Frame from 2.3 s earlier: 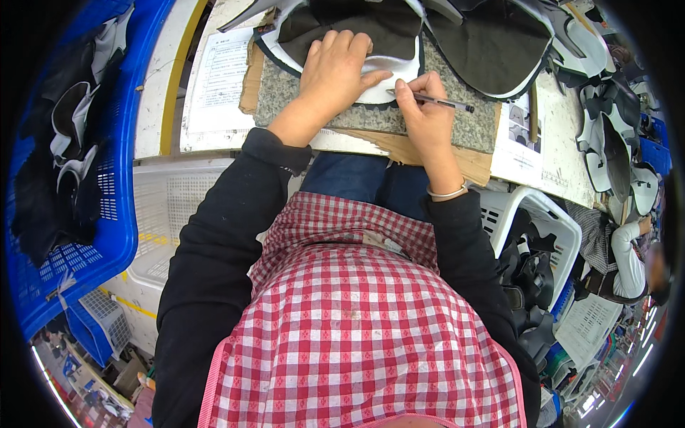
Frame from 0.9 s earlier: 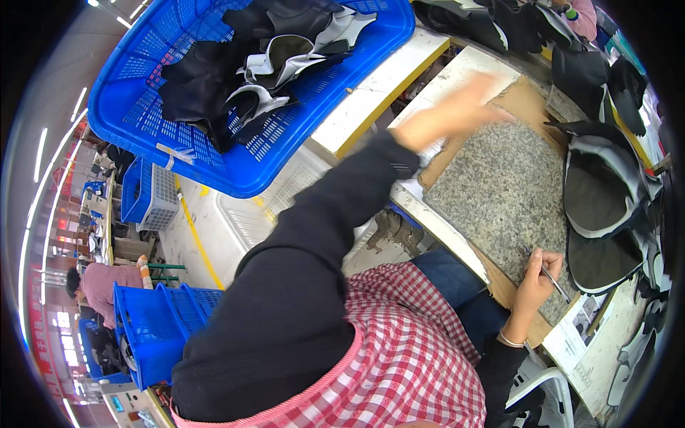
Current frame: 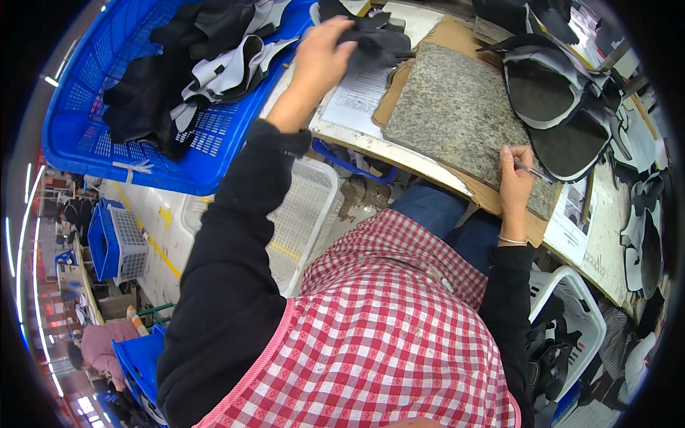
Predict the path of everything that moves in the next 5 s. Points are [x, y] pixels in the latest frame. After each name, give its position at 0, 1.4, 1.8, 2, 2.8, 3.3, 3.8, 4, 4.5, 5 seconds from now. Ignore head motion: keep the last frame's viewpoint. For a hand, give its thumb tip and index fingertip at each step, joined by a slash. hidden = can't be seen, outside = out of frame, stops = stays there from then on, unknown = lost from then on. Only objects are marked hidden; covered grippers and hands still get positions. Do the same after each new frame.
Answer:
ballpoint pen: [532, 171] [526, 177] [512, 165] [505, 159] [521, 171] [528, 178] [527, 173] [526, 182] [442, 151] [449, 149]
black shoe upper with white lining: [369, 43] [433, 95] [433, 101] [432, 101] [448, 87] [459, 85] stops
black shoe upper with white lining: [230, 70] [230, 70] [230, 70] [230, 70] [230, 70] [230, 70] [262, 60] [247, 65] [445, 49] [466, 78]
left hand: [352, 51]/[344, 24] [437, 153]/[464, 122] [460, 129]/[466, 118] [465, 127]/[467, 117] [430, 58]/[430, 53] [333, 23]/[307, 2] [233, 73]/[225, 73] [198, 77]/[194, 71] [438, 85]/[457, 89] [453, 126]/[464, 105]
right hand: [503, 148]/[505, 157] [506, 155]/[508, 160] [484, 145]/[488, 153] [482, 142]/[487, 150] [502, 151]/[504, 163] [503, 154]/[506, 168] [504, 155]/[507, 166] [510, 156]/[498, 155] [427, 136]/[455, 115] [466, 143]/[483, 137]

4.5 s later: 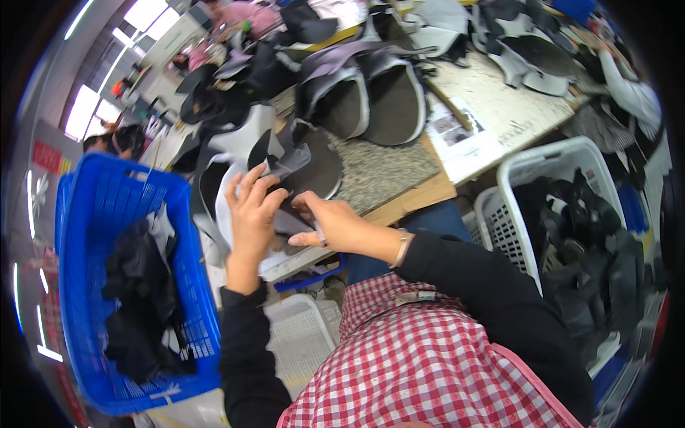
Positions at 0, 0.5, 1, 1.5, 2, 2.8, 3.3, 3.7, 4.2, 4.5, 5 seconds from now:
ballpoint pen: [319, 230] [326, 221] [331, 213] [337, 206] [353, 194] [376, 179] [377, 181] [378, 182] [396, 170] [330, 150] [306, 168]
black shoe upper with white lining: [314, 160] [314, 160] [314, 160] [314, 160] [314, 160] [314, 160] [314, 160] [314, 160] [314, 160] [242, 188] [227, 229]
black shoe upper with white lining: [244, 182] [282, 171] [292, 169] [285, 160] [291, 167] [304, 171] [308, 176] [310, 175] [305, 197] [302, 202] [284, 214]
left hand: [268, 202]/[278, 191] [318, 201]/[309, 180] [320, 196]/[314, 178] [320, 182]/[316, 164] [332, 181]/[326, 161] [331, 188]/[325, 169] [334, 190]/[325, 173] [334, 191]/[326, 173] [325, 249]/[316, 231] [315, 233]/[288, 219] [309, 254]/[284, 243]
right hand: [300, 234]/[303, 200] [338, 200]/[343, 182] [335, 200]/[337, 182] [338, 201]/[334, 186] [349, 188]/[346, 173] [348, 190]/[359, 184] [346, 191]/[360, 190] [348, 194]/[361, 191] [367, 163]/[366, 153] [317, 163]/[331, 144] [288, 186]/[301, 166]

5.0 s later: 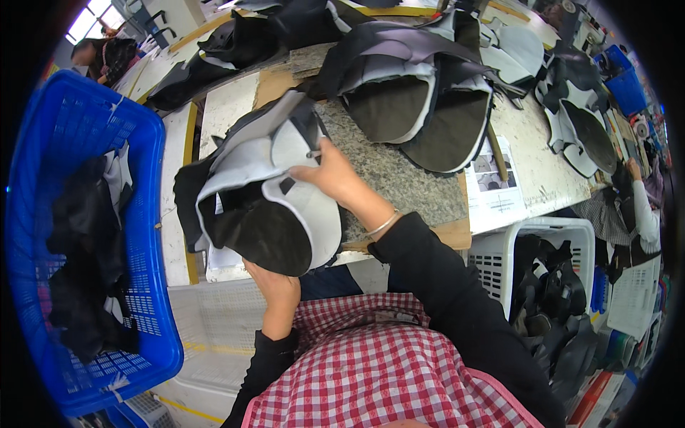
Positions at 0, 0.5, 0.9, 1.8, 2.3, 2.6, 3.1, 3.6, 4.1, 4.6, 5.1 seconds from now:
ballpoint pen: [315, 153] [409, 195] hidden hidden [477, 202] [422, 214] [405, 192] [443, 282] [530, 281] hidden [424, 186]
black shoe upper with white lining: [195, 193] [267, 132] [353, 80] [418, 121] stops
black shoe upper with white lining: [270, 198] [242, 120] [459, 42] [476, 32] [467, 82] [467, 82] [467, 82] [467, 82] [506, 218] [647, 172] [488, 93]
black shoe upper with white lining: hidden hidden [85, 217] [88, 207] [177, 181] [312, 154] [294, 132] [288, 167] [299, 169] [292, 174] [285, 163]
left hand: [288, 254]/[262, 235] [272, 183]/[230, 156] [410, 96]/[402, 80] [94, 214]/[86, 220] [128, 160]/[125, 157] [291, 191]/[293, 165] [316, 189]/[330, 147] [306, 202]/[340, 168] [307, 215]/[341, 182] [307, 217]/[331, 180] [288, 197]/[314, 162]
right hand: [286, 170]/[308, 148] [346, 83]/[388, 29] [499, 64]/[497, 58] [523, 56]/[514, 56] [453, 164]/[450, 153] [377, 177]/[369, 163] [371, 163]/[400, 142] [418, 238]/[447, 231] [537, 241]/[542, 236] unknown

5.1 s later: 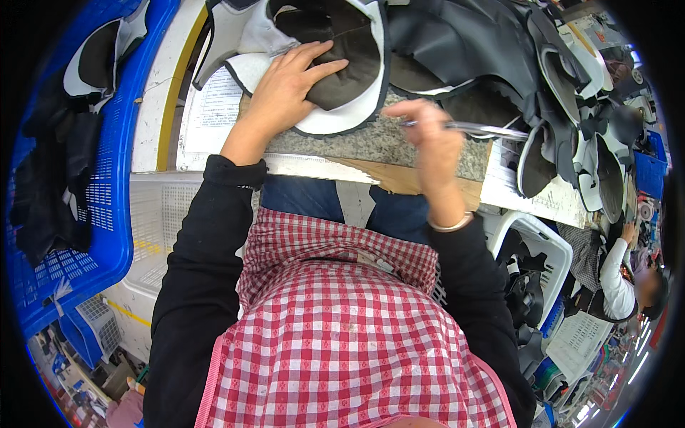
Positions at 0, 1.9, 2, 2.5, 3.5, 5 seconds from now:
ballpoint pen: [471, 128] [423, 135] [422, 140] [420, 139] [423, 118] [384, 130]
black shoe upper with white lining: [310, 53] [501, 3] outside stops
black shoe upper with white lining: [102, 56] [102, 56] [102, 56] [113, 46] [288, 63] [256, 15]
left hand: [299, 92]/[345, 62] [523, 29]/[522, 20] outside [88, 52]/[83, 55] [286, 110]/[302, 77] outside
right hand: [430, 107]/[400, 110] [375, 121]/[385, 124] [374, 126]/[386, 128] [371, 126]/[384, 129] [397, 106]/[394, 104] [338, 126]/[354, 130]

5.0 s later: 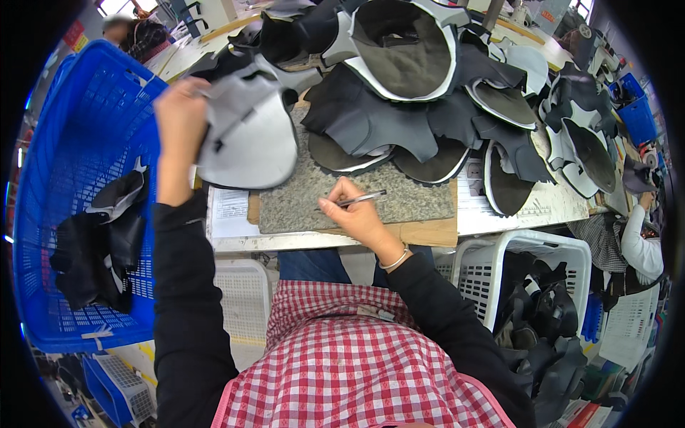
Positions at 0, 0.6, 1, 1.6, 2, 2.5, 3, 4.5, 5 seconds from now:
ballpoint pen: [355, 199] [370, 195] [367, 202] [366, 203] [379, 176] [369, 188] [361, 196] [352, 210] [360, 207]
black shoe upper with white lining: [246, 128] [394, 33] [394, 33] [394, 33] [394, 33] [394, 33] [394, 33] hidden hidden
black shoe upper with white lining: [120, 193] [120, 193] [124, 194] [122, 156] [293, 140] [290, 145] [310, 154] [408, 11] [418, 14]
left hand: [201, 92]/[210, 81] [424, 109]/[447, 98] [102, 196]/[87, 210] [95, 148]/[92, 138] [298, 157]/[328, 142] [296, 183]/[298, 165] [322, 186]/[322, 176] outside [176, 161]/[161, 144]
right hand: [319, 203]/[333, 204] [336, 198]/[344, 198] [336, 204]/[349, 206] [336, 202]/[347, 203] [355, 177]/[347, 178] [337, 183]/[342, 182] [326, 196]/[340, 201] [320, 215]/[327, 215] [326, 214]/[338, 213]

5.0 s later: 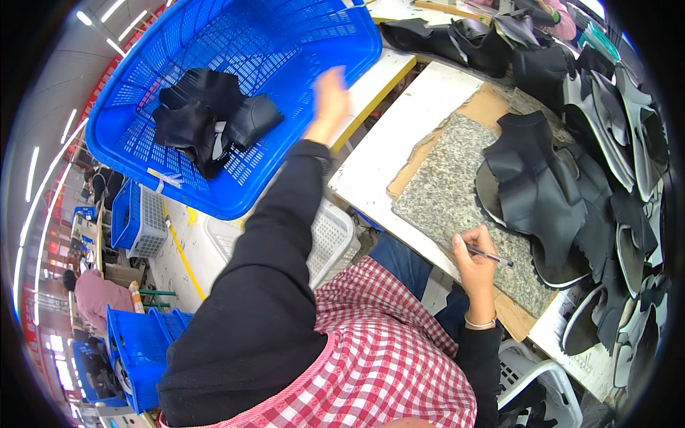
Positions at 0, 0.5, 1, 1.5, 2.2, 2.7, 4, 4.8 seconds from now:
ballpoint pen: [484, 254] [493, 255] [507, 255] [505, 258] [489, 241] [497, 256] [505, 265] [513, 261]
black shoe upper with white lining: [253, 121] [264, 105] [308, 93] [452, 176] [452, 175] [465, 172] [474, 80] [474, 80]
black shoe upper with white lining: [195, 116] [195, 116] [195, 116] [195, 116] [195, 116] [195, 116] [213, 107] [268, 97]
left hand: [348, 90]/[342, 67] [255, 114]/[252, 119] [356, 43]/[373, 51] [472, 207]/[483, 201] [472, 208]/[489, 208] [435, 143]/[443, 120] [205, 116]/[181, 123] [269, 23]/[277, 24]
right hand: [454, 237]/[464, 244] [464, 235]/[472, 244] [501, 230]/[493, 221] [477, 229]/[476, 226] [463, 219]/[470, 234] [470, 233]/[476, 241] [478, 244]/[484, 253] [501, 244]/[500, 252]

